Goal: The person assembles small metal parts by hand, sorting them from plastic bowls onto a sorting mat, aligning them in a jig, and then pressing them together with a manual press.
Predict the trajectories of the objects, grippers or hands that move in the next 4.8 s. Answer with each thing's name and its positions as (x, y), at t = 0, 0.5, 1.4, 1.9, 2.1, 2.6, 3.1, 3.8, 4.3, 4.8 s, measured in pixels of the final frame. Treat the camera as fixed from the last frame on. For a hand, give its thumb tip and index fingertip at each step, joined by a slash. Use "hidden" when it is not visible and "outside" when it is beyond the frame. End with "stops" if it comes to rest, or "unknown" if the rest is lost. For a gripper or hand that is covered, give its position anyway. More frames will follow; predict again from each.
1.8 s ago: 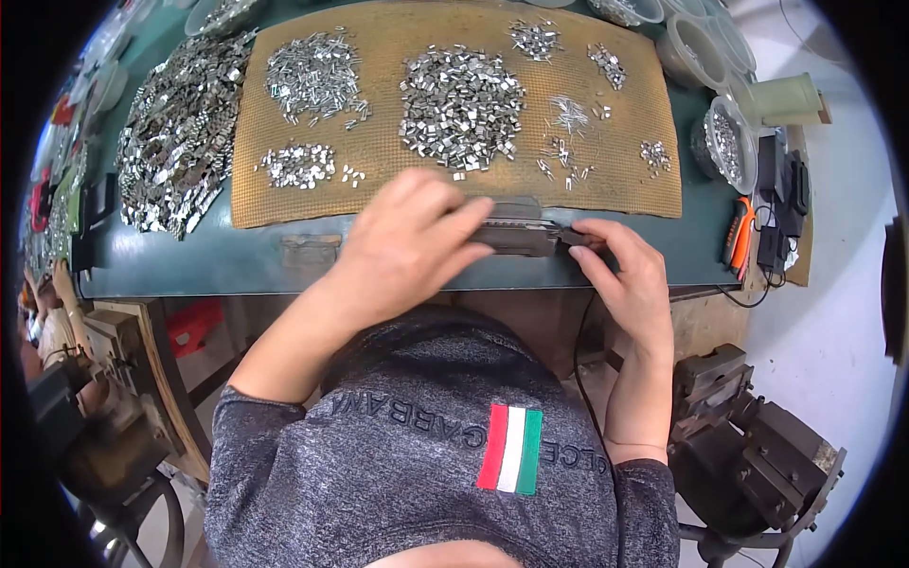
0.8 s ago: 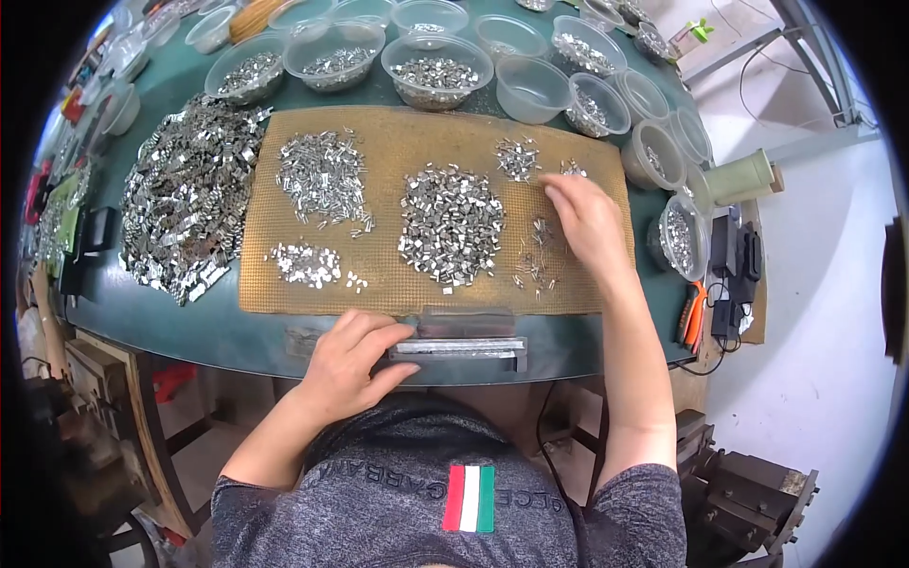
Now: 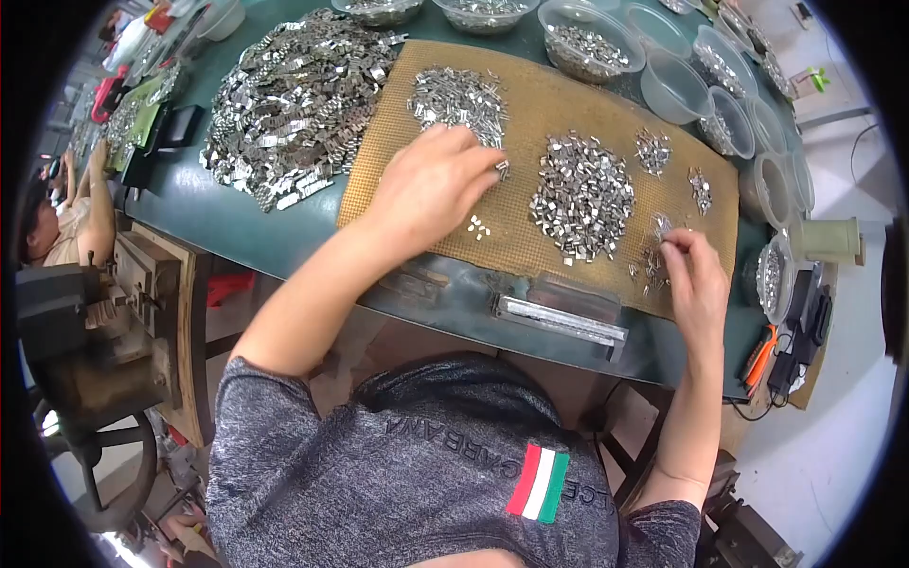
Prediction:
left hand: (491, 180)/(493, 161) (497, 153)/(498, 143) (488, 226)/(491, 214) (538, 313)/(543, 304) (537, 317)/(542, 308) (534, 318)/(545, 310) (537, 322)/(549, 308) (475, 183)/(479, 168) (495, 169)/(492, 159) (485, 195)/(478, 181)
right hand: (667, 247)/(669, 239) (612, 334)/(619, 327) (663, 300)/(666, 287) (667, 285)/(672, 282) (669, 286)/(675, 284) (622, 334)/(626, 325) (605, 337)/(606, 326) (667, 290)/(670, 283) (644, 322)/(647, 310) (599, 333)/(605, 322)

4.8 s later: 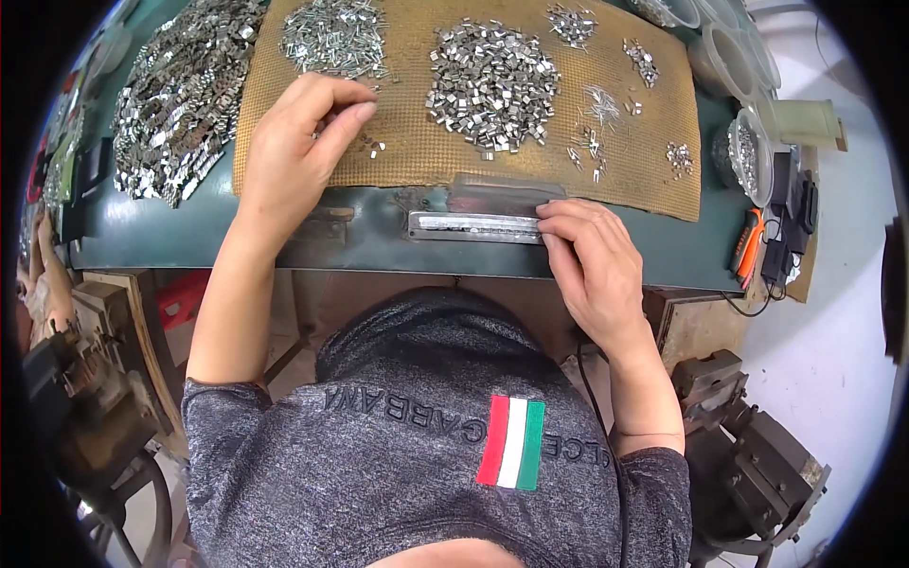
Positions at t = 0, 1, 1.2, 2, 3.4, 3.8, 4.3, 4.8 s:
left hand: (367, 111)/(357, 98) (428, 181)/(432, 167) (452, 212)/(457, 199) (467, 248)/(478, 228) (390, 153)/(391, 129) (434, 194)/(434, 180) (481, 231)/(486, 219) (477, 255)/(486, 238)
right hand: (547, 237)/(549, 222) (607, 163)/(608, 154) (610, 166)/(613, 158) (599, 212)/(604, 197) (538, 240)/(536, 226) (544, 248)/(540, 216) (541, 240)/(538, 223) (466, 127)/(447, 110)

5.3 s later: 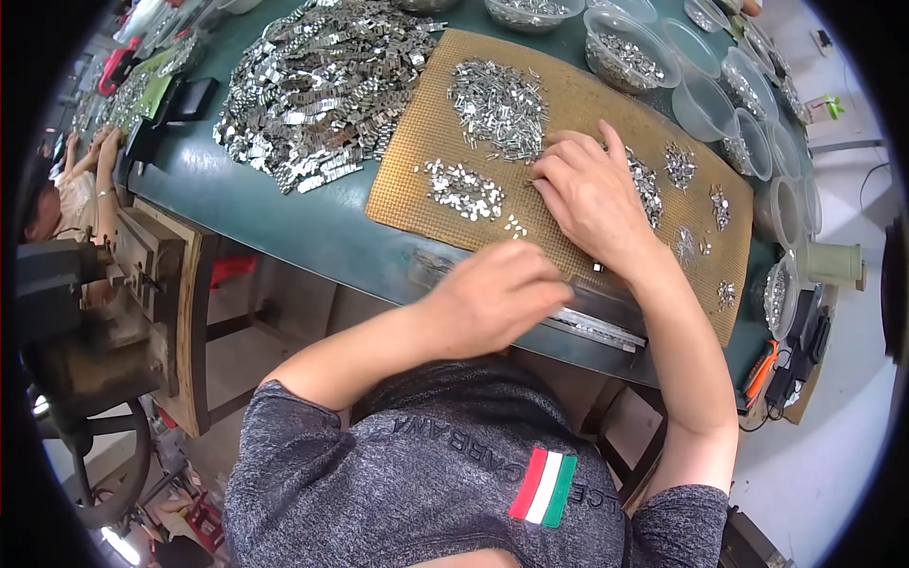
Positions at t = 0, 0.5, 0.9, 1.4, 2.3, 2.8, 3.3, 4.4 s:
left hand: (548, 306)/(565, 289) (523, 187)/(523, 173) (521, 184)/(518, 172) (513, 206)/(517, 192) (484, 154)/(475, 145) (496, 157)/(489, 147) (485, 155)/(482, 143) (580, 273)/(576, 266)
right hand: (544, 182)/(540, 171) (622, 271)/(623, 265) (619, 336)/(621, 328) (617, 338)/(616, 334) (608, 280)/(603, 261) (542, 172)/(551, 164) (632, 282)/(638, 277) (614, 342)/(616, 326)

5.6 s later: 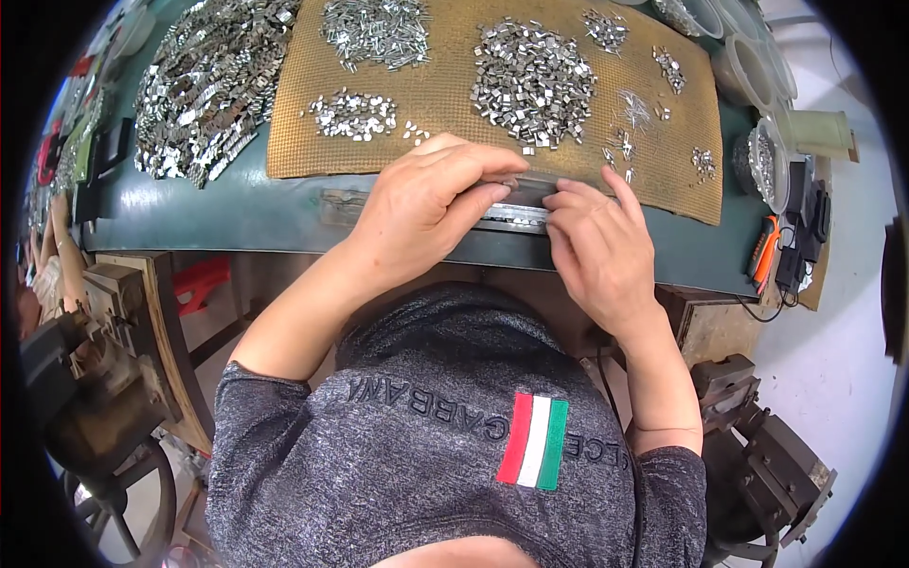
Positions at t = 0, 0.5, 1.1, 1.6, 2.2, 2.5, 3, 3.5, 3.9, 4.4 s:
long hinged metal jig: (514, 217) (514, 217) (514, 217) (514, 217) (514, 217) (546, 223) (685, 346) (715, 423) (725, 415) (728, 414)
left hand: (500, 191)/(515, 166) (538, 215)/(565, 186) (488, 202)/(502, 176) (507, 233)/(531, 205) (493, 247)/(527, 206) (467, 237)/(481, 199) (662, 308)/(694, 299) (722, 393)/(743, 393) (678, 422)/(704, 409) (681, 414)/(704, 407)
right hand: (556, 226)/(556, 216) (557, 215)/(561, 201) (549, 227)/(550, 215) (568, 234)/(562, 207) (592, 269)/(607, 209) (593, 271)/(607, 211) (648, 387)/(683, 365) (655, 436)/(693, 443) (674, 391)/(730, 410) (615, 503)/(620, 513)

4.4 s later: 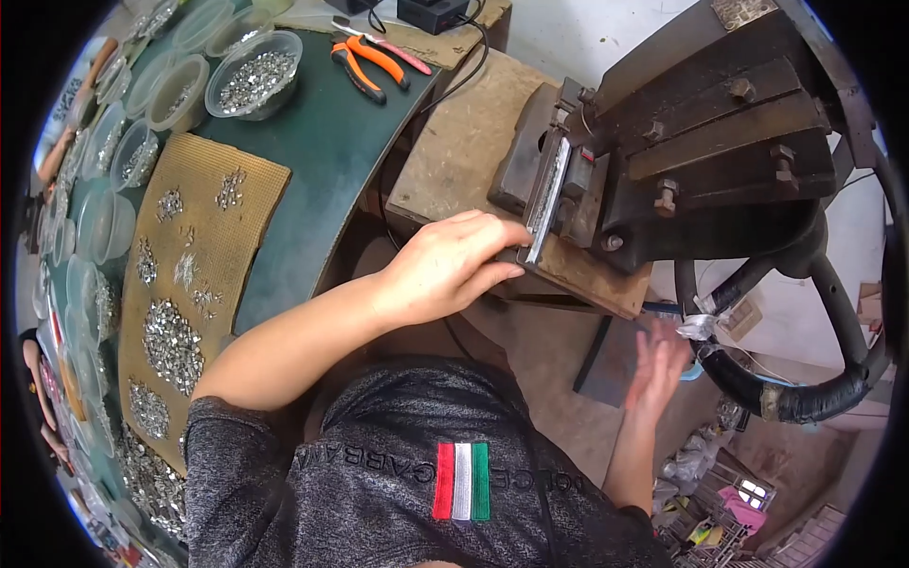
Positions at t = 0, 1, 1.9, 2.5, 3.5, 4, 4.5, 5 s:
long hinged metal jig: (544, 202) (559, 167) (571, 170) (572, 171) (574, 178) (555, 175) (235, 397) (230, 409)
black press handwheel: (798, 256) (795, 253) (795, 254) (796, 253) (797, 257) (793, 247) (759, 393) (759, 393)
left hand: (515, 277)/(519, 238) (544, 224)/(535, 196) (558, 230)/(566, 163) (558, 228)/(562, 164) (560, 226)/(563, 162) (550, 204)/(526, 182) (226, 434)/(219, 422) (239, 422)/(216, 413)
right hand: (659, 342)/(687, 326) (862, 363)/(864, 333) (869, 342)/(868, 332) (845, 360)/(846, 352) (800, 377)/(809, 366) (843, 369)/(867, 378) (365, 255)/(335, 227) (244, 315)/(230, 318)

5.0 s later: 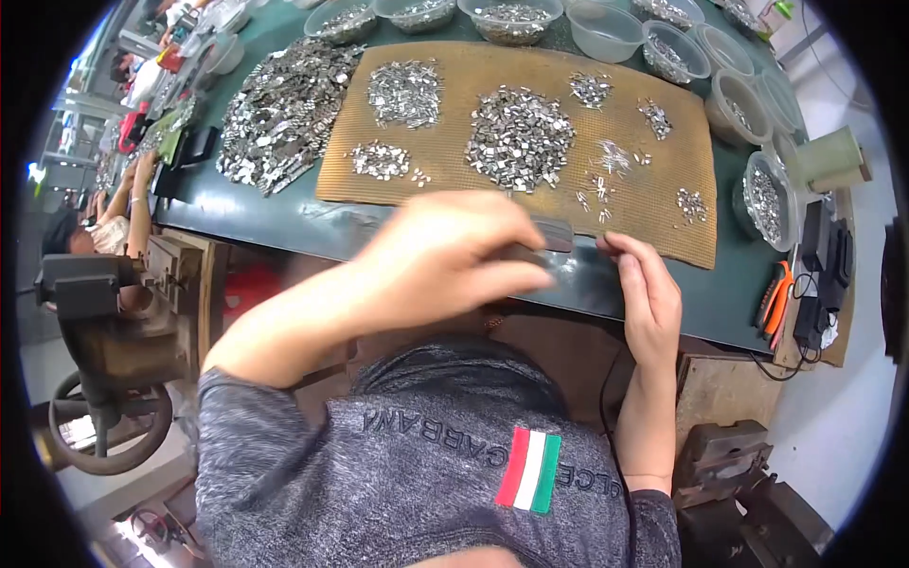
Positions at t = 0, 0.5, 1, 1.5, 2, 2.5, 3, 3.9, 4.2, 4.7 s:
short silver watchband link piece: hidden hidden (477, 241) (428, 177) (379, 115) hidden hidden hidden hidden hidden
left hand: (531, 285)/(528, 247) (531, 274)/(549, 235) (352, 262)/(349, 226) (485, 257)/(494, 223) (370, 130)/(365, 108) (331, 133)/(333, 115) (465, 239)/(478, 220) stops
right hand: (619, 258)/(608, 237) (587, 272)/(594, 243) (563, 283)/(583, 245) (560, 284)/(582, 242) (581, 290)/(595, 256) (603, 252)/(610, 232) (647, 169)/(650, 161) (649, 213)/(650, 207) (643, 220)/(644, 210) (580, 264)/(573, 255)

